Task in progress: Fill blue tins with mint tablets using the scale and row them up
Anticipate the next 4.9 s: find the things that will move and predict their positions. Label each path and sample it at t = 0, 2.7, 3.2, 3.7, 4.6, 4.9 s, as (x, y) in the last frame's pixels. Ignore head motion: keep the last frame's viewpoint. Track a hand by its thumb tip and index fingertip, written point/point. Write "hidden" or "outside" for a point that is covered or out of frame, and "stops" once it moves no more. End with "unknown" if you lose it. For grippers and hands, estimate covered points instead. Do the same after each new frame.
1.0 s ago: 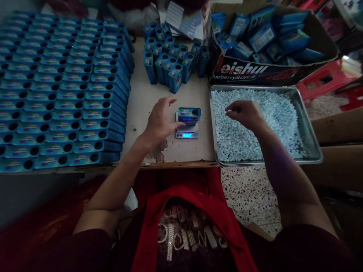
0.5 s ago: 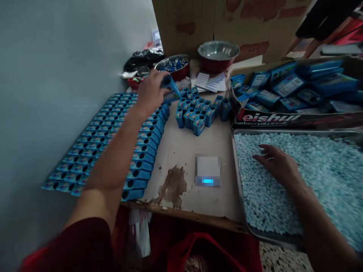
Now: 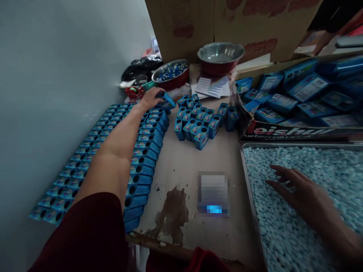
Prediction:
blue mint tin: (200, 138) (200, 138) (200, 138) (200, 138) (205, 145) (224, 194)
right hand: (268, 178)/(268, 168) (325, 173)/(328, 172) (311, 179)/(310, 176) (296, 175)/(290, 171) (294, 176)/(290, 172) (286, 190)/(296, 183)

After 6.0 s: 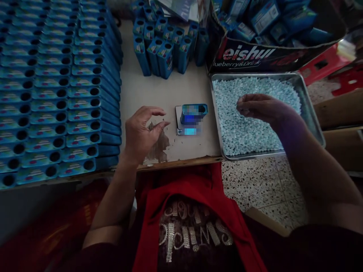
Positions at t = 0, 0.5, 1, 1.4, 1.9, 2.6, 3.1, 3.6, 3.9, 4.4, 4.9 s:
left hand: (168, 121)/(165, 116) (168, 126)/(167, 120) (169, 125)/(166, 119) (165, 114)/(162, 106) (165, 100)/(161, 96) (167, 99)/(161, 97) (168, 97)/(163, 97) (168, 96)/(163, 98) (166, 99)/(164, 96) stops
right hand: (234, 105)/(239, 105) (200, 107)/(200, 105) (207, 107)/(197, 110) (204, 85)/(200, 87) (183, 86)/(182, 90) (226, 110)/(221, 104) (243, 113)/(239, 115) (231, 111)/(235, 106) (207, 108)/(205, 108) (215, 100)/(211, 102) (223, 129)/(218, 124)

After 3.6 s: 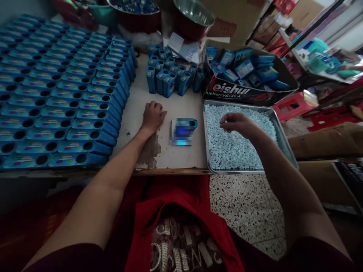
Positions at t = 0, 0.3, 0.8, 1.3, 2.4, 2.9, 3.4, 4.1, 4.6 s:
left hand: (168, 110)/(164, 111) (166, 112)/(165, 110) (166, 113)/(165, 111) (166, 113)/(164, 110) (166, 112)/(165, 109) (170, 111)/(166, 109) (170, 111)/(165, 110) (169, 112)/(165, 110) (188, 118)/(186, 109)
right hand: (218, 127)/(222, 124) (198, 122)/(197, 122) (205, 117)/(202, 119) (212, 144)/(209, 139) (214, 128)/(220, 125) (201, 120)/(192, 123) (195, 117)/(198, 114) (203, 120)/(208, 115) (205, 112)/(210, 112)

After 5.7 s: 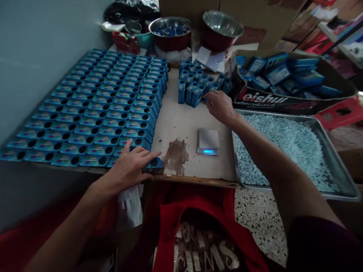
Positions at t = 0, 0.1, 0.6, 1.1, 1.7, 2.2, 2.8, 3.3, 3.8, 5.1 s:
blue mint tin: (196, 96) (196, 97) (201, 108) (214, 135) stops
left hand: (148, 168)/(160, 154) (151, 170)/(160, 154) (134, 168)/(139, 148) (162, 175)/(176, 164) (189, 177)/(197, 172) (195, 172)/(199, 168) (189, 168)/(194, 163) stops
right hand: (208, 103)/(204, 100) (206, 98)/(200, 96) (206, 109)/(209, 107) (235, 127)/(236, 126) (255, 148)/(253, 149) (256, 142)/(258, 138) (222, 130)/(219, 130) (217, 132)/(219, 129) (242, 124)/(247, 124) (226, 130)/(222, 131)

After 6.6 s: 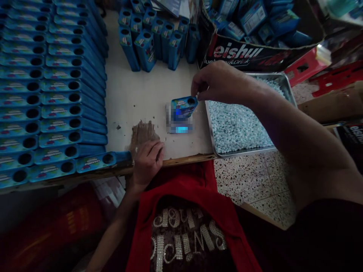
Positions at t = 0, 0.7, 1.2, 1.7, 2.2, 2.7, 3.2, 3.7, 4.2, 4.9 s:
right hand: (194, 102)/(193, 98) (213, 120)/(210, 114) (227, 112)/(227, 111) (221, 109)/(224, 106) (189, 105)/(190, 100) (191, 98)/(191, 95) (217, 123)/(215, 119) (225, 114)/(225, 112) (209, 105)/(207, 103) (213, 100)/(212, 100)

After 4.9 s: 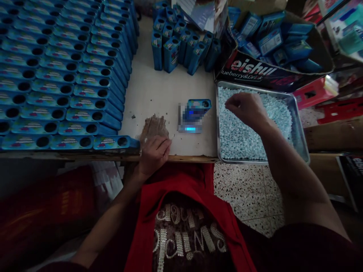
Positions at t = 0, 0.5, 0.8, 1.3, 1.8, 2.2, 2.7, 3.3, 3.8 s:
blue mint tin: (198, 108) (198, 108) (198, 108) (144, 124) (135, 138) (134, 139) (117, 129) stops
blue mint tin: (171, 54) (171, 54) (171, 54) (171, 54) (171, 54) (170, 54) (193, 101) (198, 110) (198, 110)
left hand: (168, 143)/(171, 142) (172, 133)/(175, 123) (197, 115)/(205, 89) (147, 121)/(161, 118) (141, 146)/(147, 129) (142, 143)/(145, 133) (143, 144)/(154, 127) (170, 153)/(188, 150) (169, 151)/(179, 148)
right hand: (225, 107)/(223, 107) (222, 121)/(221, 114) (220, 120)/(221, 115) (220, 117)/(221, 113) (213, 91)/(211, 89) (179, 53)/(175, 49) (199, 100)/(199, 100) (234, 101)/(232, 96) (236, 116)/(232, 110)

